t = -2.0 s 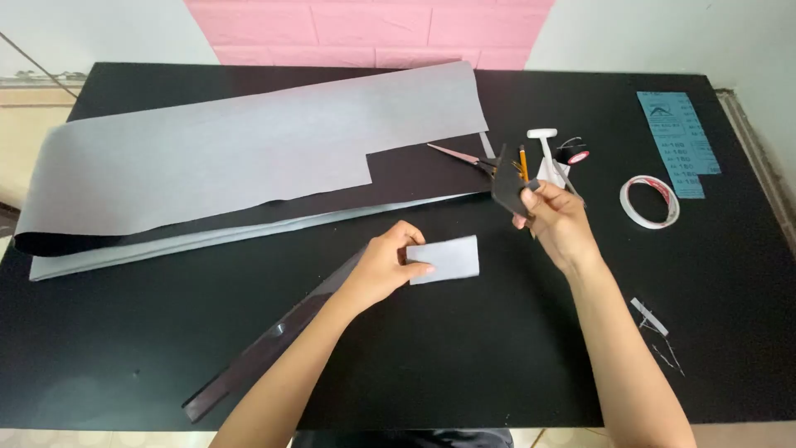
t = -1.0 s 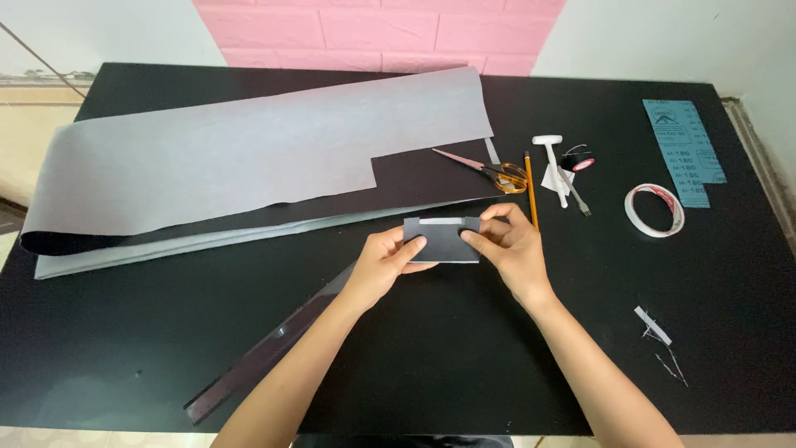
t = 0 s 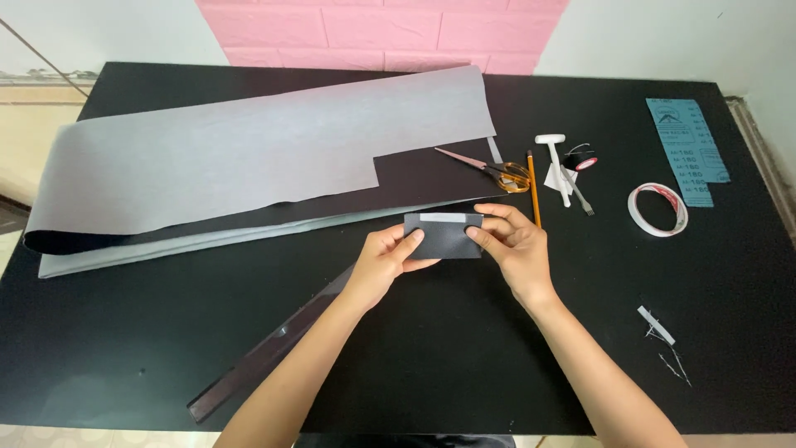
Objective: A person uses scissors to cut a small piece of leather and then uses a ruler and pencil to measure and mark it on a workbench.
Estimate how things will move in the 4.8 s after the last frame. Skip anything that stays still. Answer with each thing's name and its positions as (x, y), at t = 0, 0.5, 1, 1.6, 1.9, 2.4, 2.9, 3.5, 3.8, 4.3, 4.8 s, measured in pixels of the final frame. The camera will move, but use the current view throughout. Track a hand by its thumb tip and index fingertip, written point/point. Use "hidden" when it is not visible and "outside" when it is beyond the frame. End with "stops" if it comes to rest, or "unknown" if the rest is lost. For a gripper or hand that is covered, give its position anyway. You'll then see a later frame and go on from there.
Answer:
notched leather piece, black with gray backing: (444, 239) (443, 241) (443, 238) (406, 203) (442, 236) (444, 239) (495, 218) (449, 214) (428, 197) (410, 210) (399, 185)
small rectangular gray leather piece: (443, 219) (443, 220) (443, 218) (399, 185) (442, 216) (419, 254) (410, 247) stops
orange-handled scissors: (488, 167) (488, 167) (488, 167) (488, 167) (488, 167) (488, 167) (488, 167) (488, 167) (484, 170) (496, 165) (550, 150)
left hand: (422, 232)/(435, 223) (423, 232)/(435, 225) (417, 237)/(419, 245) (382, 215)/(387, 213) (416, 235)/(420, 235) (428, 238)/(413, 252) (390, 219)/(452, 265) (451, 229)/(448, 236) (425, 216)/(429, 210) (387, 200)/(410, 201) (396, 184)/(389, 154)
right hand: (467, 230)/(472, 208) (474, 227)/(471, 228) (478, 226)/(474, 226) (510, 203)/(486, 218) (472, 229)/(469, 234) (470, 233)/(465, 237) (520, 221)/(519, 212) (520, 182)/(523, 166) (504, 190)/(508, 176) (519, 182)/(521, 167) (529, 158)/(548, 159)

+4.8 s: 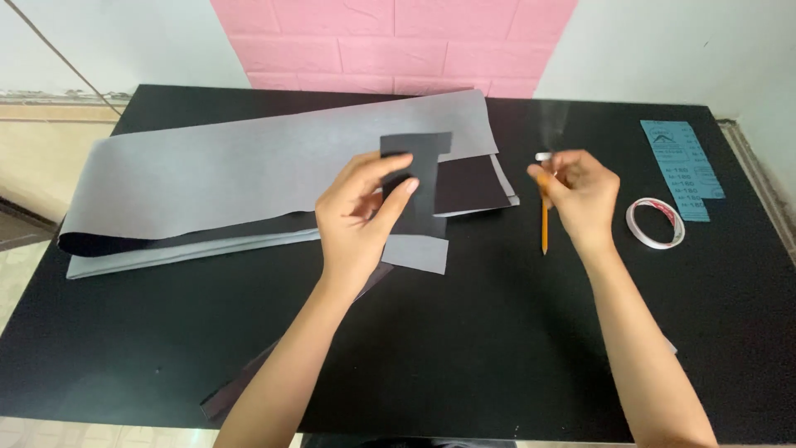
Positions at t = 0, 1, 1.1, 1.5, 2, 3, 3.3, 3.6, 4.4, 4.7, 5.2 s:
notched leather piece, black with gray backing: (413, 184) (432, 141) (421, 132) (414, 127) (423, 134) (471, 149) (455, 128) (441, 165) (451, 168) stops
orange-handled scissors: (550, 162) (469, 210) (464, 211) (455, 211) (451, 210) (557, 173) (485, 208) (472, 209) stops
left hand: (410, 184)/(405, 156) (427, 137)/(415, 151) (416, 131)/(411, 144) (408, 122)/(407, 141) (413, 139)/(409, 150) (490, 176)/(487, 149) (428, 172)/(433, 151) (440, 174)/(425, 133) (446, 180)/(423, 134) stops
right hand: (531, 169)/(549, 170) (456, 241)/(465, 251) (452, 243)/(464, 252) (445, 241)/(457, 251) (441, 247)/(447, 259) (508, 193)/(501, 207) (490, 232)/(493, 254) (482, 244)/(480, 256) (484, 252)/(480, 260) (489, 250)/(484, 262) (484, 253)/(490, 260)

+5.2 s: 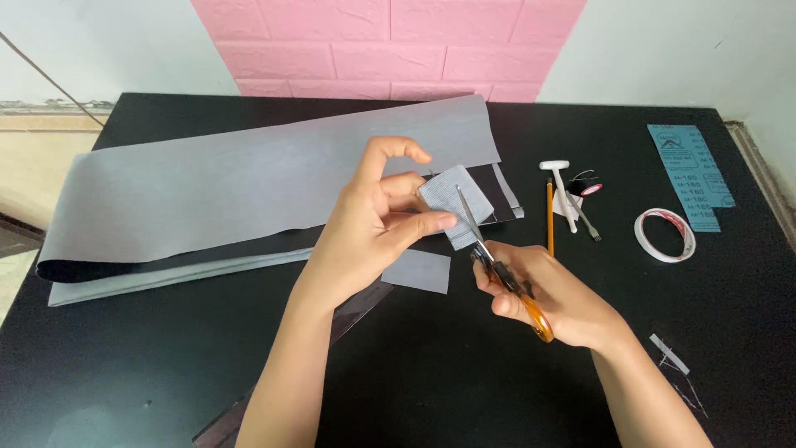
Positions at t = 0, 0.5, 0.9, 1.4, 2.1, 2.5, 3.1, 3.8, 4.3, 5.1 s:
notched leather piece, black with gray backing: (455, 204) (465, 187) (452, 192) (458, 175) (448, 172) (447, 174) (448, 171) (448, 169) (447, 170) (429, 184)
orange-handled scissors: (483, 250) (492, 245) (495, 257) (512, 242) (507, 238) (507, 241) (505, 240) (504, 240) (504, 241) (490, 247)
left hand: (451, 221)/(425, 169) (453, 220)/(428, 166) (465, 226)/(468, 216) (480, 214)/(475, 213) (484, 218)/(464, 232) (480, 214)/(475, 214) (479, 215)/(476, 209) (478, 214)/(477, 209) (479, 214)/(478, 209) (437, 185)/(439, 178)
right hand: (494, 303)/(498, 298) (490, 296)/(491, 288) (498, 311)/(494, 295) (537, 295)/(514, 296) (513, 299)/(513, 294) (500, 300)/(511, 297) (494, 303)/(508, 298) (489, 298)/(511, 291) (484, 297)/(520, 297) (471, 301)/(520, 304)

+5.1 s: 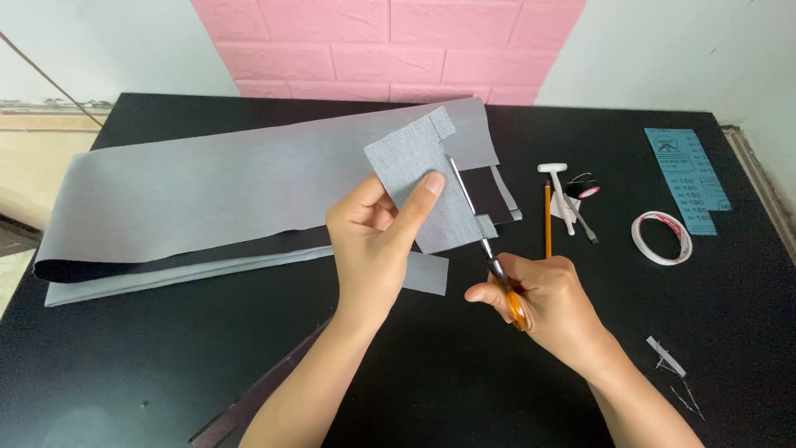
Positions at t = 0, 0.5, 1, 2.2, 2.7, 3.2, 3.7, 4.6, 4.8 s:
notched leather piece, black with gray backing: (427, 184) (432, 189) (428, 193) (433, 194) (434, 194) (429, 193) (493, 255) (479, 230) (475, 236)
orange-handled scissors: (488, 248) (491, 251) (487, 255) (490, 257) (489, 257) (491, 258) (584, 212) (588, 217) (584, 212)
left hand: (434, 185)/(437, 179) (436, 187)/(438, 175) (435, 195)/(434, 181) (442, 198)/(441, 183) (440, 197)/(442, 183) (435, 194)/(437, 182) (508, 253)/(507, 253) (454, 260)/(444, 221) (391, 170)/(491, 183)
right hand: (468, 302)/(517, 305) (494, 313)/(500, 316) (476, 320)/(498, 308) (474, 316)/(501, 307) (471, 309)/(502, 311) (487, 319)/(498, 319) (511, 239)/(541, 268) (514, 265)/(521, 261) (523, 259)/(544, 269)

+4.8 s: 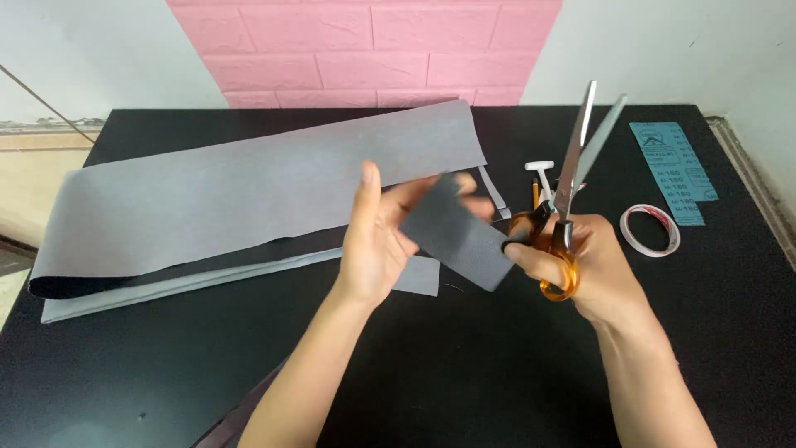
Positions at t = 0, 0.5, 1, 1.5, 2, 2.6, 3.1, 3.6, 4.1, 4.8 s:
notched leather piece, black with gray backing: (458, 235) (487, 241) (453, 221) (411, 210) (416, 207) (416, 205) (417, 205) (423, 213) (442, 229) (441, 228)
orange-handled scissors: (561, 207) (592, 180) (539, 173) (483, 239) (481, 247) (475, 248) (475, 249) (480, 255) (484, 244) (482, 242)
left hand: (367, 173)/(467, 182) (466, 248)/(479, 207) (437, 210)/(444, 188) (413, 205)/(412, 199) (417, 193)/(419, 183) (413, 194)/(414, 183) (414, 194)/(413, 189) (423, 200)/(424, 192) (450, 211)/(449, 210) (449, 212)/(447, 203)
right hand: (504, 256)/(526, 265) (531, 221)/(537, 235) (523, 190)/(514, 222) (477, 269)/(491, 280) (460, 266)/(477, 281) (459, 264)/(472, 281) (465, 264)/(477, 283) (459, 274)/(475, 291) (465, 272)/(471, 283) (465, 268)/(480, 288)

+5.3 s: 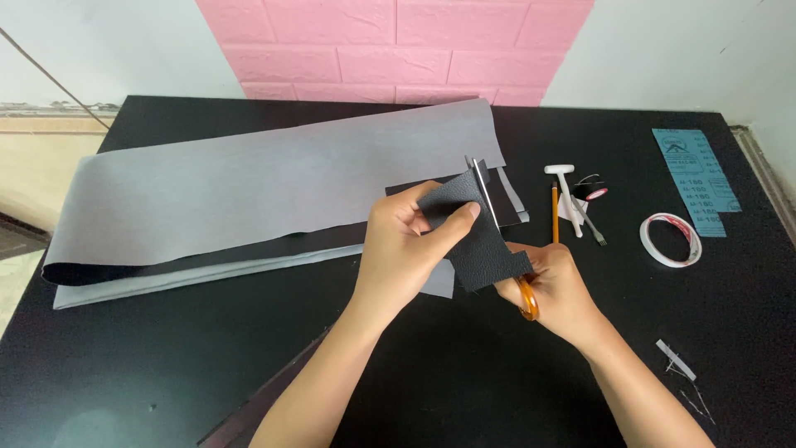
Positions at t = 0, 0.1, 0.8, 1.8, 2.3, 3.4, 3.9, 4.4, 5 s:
notched leather piece, black with gray backing: (470, 231) (470, 230) (489, 232) (470, 195) (480, 193) stops
orange-handled scissors: (506, 246) (506, 247) (572, 212) (501, 248) stops
left hand: (481, 215)/(478, 204) (478, 212)/(477, 203) (461, 216)/(521, 237) (482, 222)/(481, 223) (492, 227)/(488, 226) (484, 226)/(480, 227) (492, 226)/(485, 230) (487, 229)/(480, 232) (489, 227)/(485, 227)
right hand: (484, 273)/(506, 299) (485, 275)/(502, 297) (511, 267)/(540, 282) (492, 290)/(504, 314) (489, 299)/(504, 312) (491, 290)/(512, 313) (490, 291)/(506, 318) (491, 296)/(509, 316) (492, 289)/(509, 312)

